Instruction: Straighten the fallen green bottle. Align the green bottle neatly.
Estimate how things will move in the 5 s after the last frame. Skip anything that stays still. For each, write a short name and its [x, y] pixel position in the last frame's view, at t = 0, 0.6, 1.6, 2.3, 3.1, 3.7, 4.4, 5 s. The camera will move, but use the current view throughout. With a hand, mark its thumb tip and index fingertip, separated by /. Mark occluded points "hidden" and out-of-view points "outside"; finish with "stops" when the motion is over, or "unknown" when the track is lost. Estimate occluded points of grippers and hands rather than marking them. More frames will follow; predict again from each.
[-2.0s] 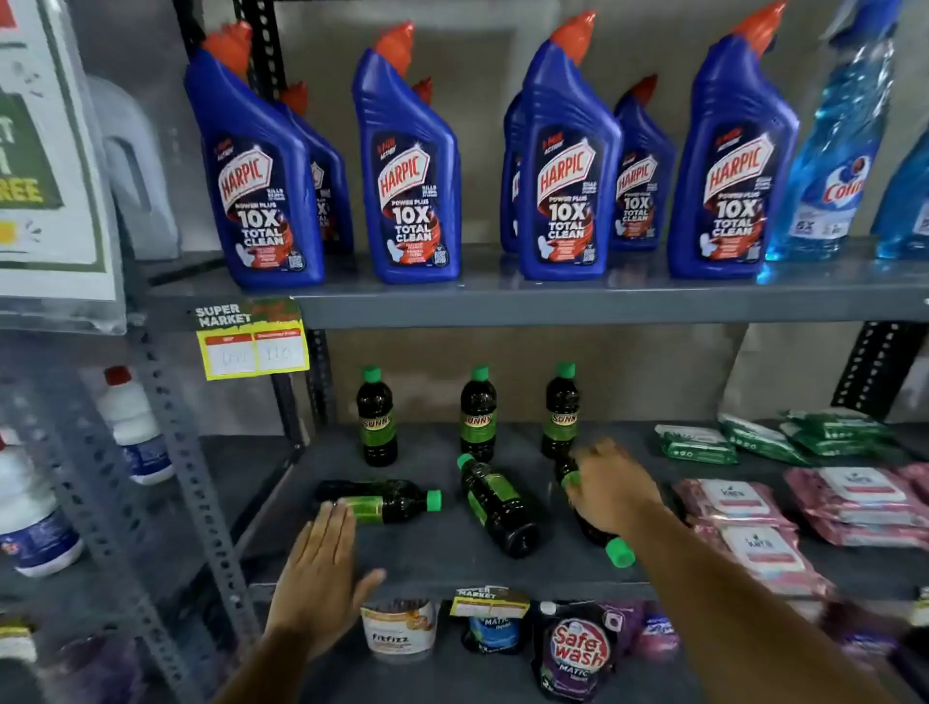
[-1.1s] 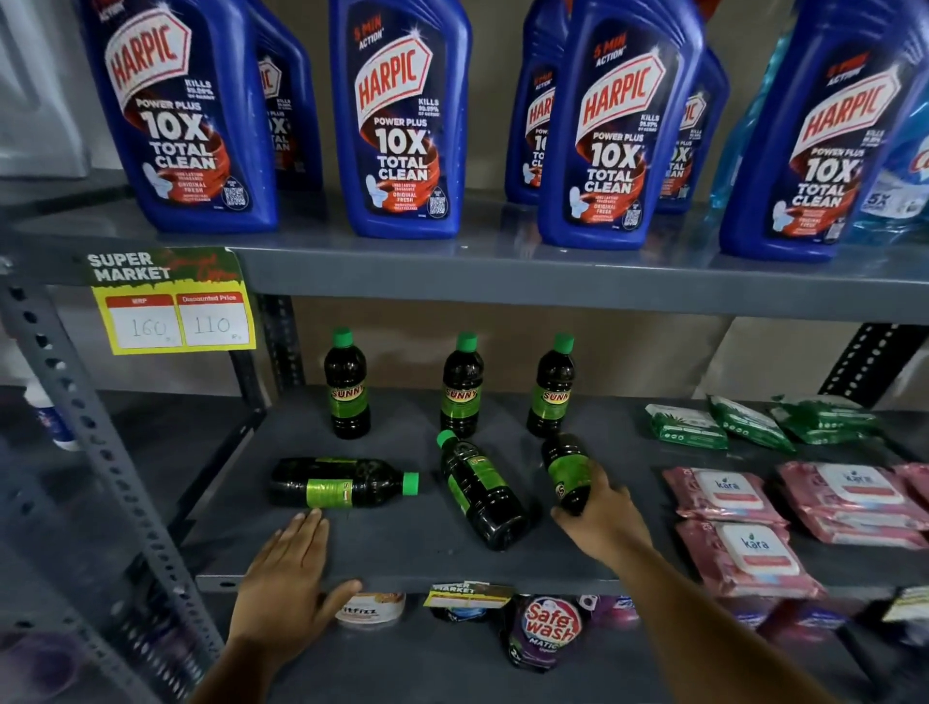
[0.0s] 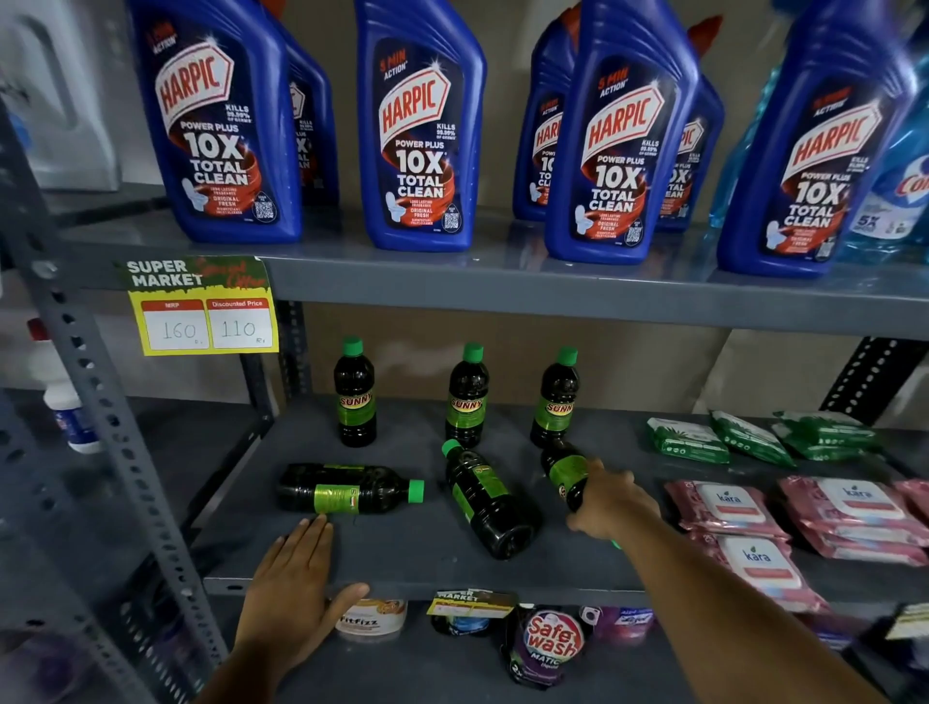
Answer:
dark bottle with green cap and label: [576, 486] [582, 451] [576, 454] stops
dark bottle with green cap and label: [488, 499] [488, 499] [488, 499] [488, 499] [487, 461] [484, 457] [476, 459] [469, 456]
left hand: [360, 586]/[319, 542] [360, 584]/[319, 542] [361, 584]/[320, 542] [360, 584]/[319, 540] [361, 579]/[319, 551] [362, 582]/[321, 545] [362, 584]/[323, 550] [338, 579]/[270, 507]
right hand: [570, 528]/[592, 469] [583, 413]/[593, 410] [555, 469]/[595, 435] [550, 468]/[611, 440] [456, 495]/[518, 461] [451, 500]/[495, 461] [447, 494]/[495, 450] [375, 529]/[378, 473]

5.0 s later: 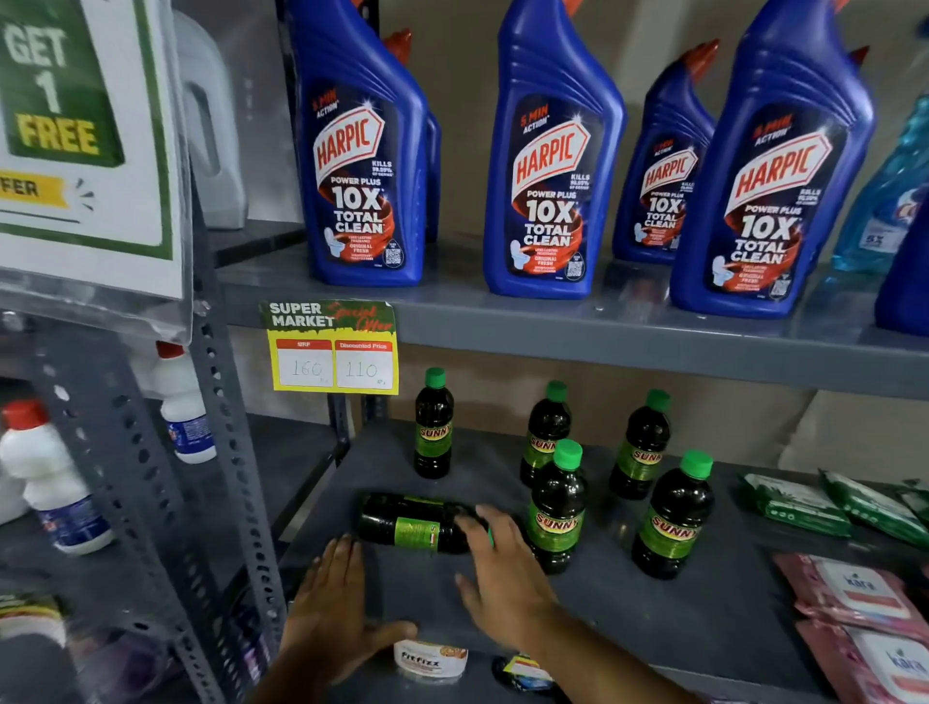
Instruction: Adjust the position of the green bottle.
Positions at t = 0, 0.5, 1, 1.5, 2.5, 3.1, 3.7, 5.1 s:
dark bottle with green cap and label: [674, 518] [674, 518] [674, 518] [674, 518] [674, 518] [674, 518] [674, 518] [682, 570]
dark bottle with green cap and label: [556, 509] [556, 509] [556, 509] [556, 509] [556, 509] [553, 513] [557, 560] [557, 559]
dark bottle with green cap and label: [422, 524] [415, 510] [423, 496] [422, 498] [402, 531] stops
left hand: [417, 624]/[351, 536] [415, 619]/[354, 552] [413, 630]/[354, 532] [411, 633]/[356, 531] [391, 636]/[351, 564] [388, 639]/[361, 532] [391, 644]/[354, 561] [389, 648]/[349, 571]
right hand: [457, 574]/[460, 513] [441, 530]/[449, 485] [397, 461]/[414, 418] [416, 550]/[422, 488] [506, 573]/[565, 547] [518, 560]/[557, 522] [539, 610]/[580, 540] [647, 617]/[676, 582]

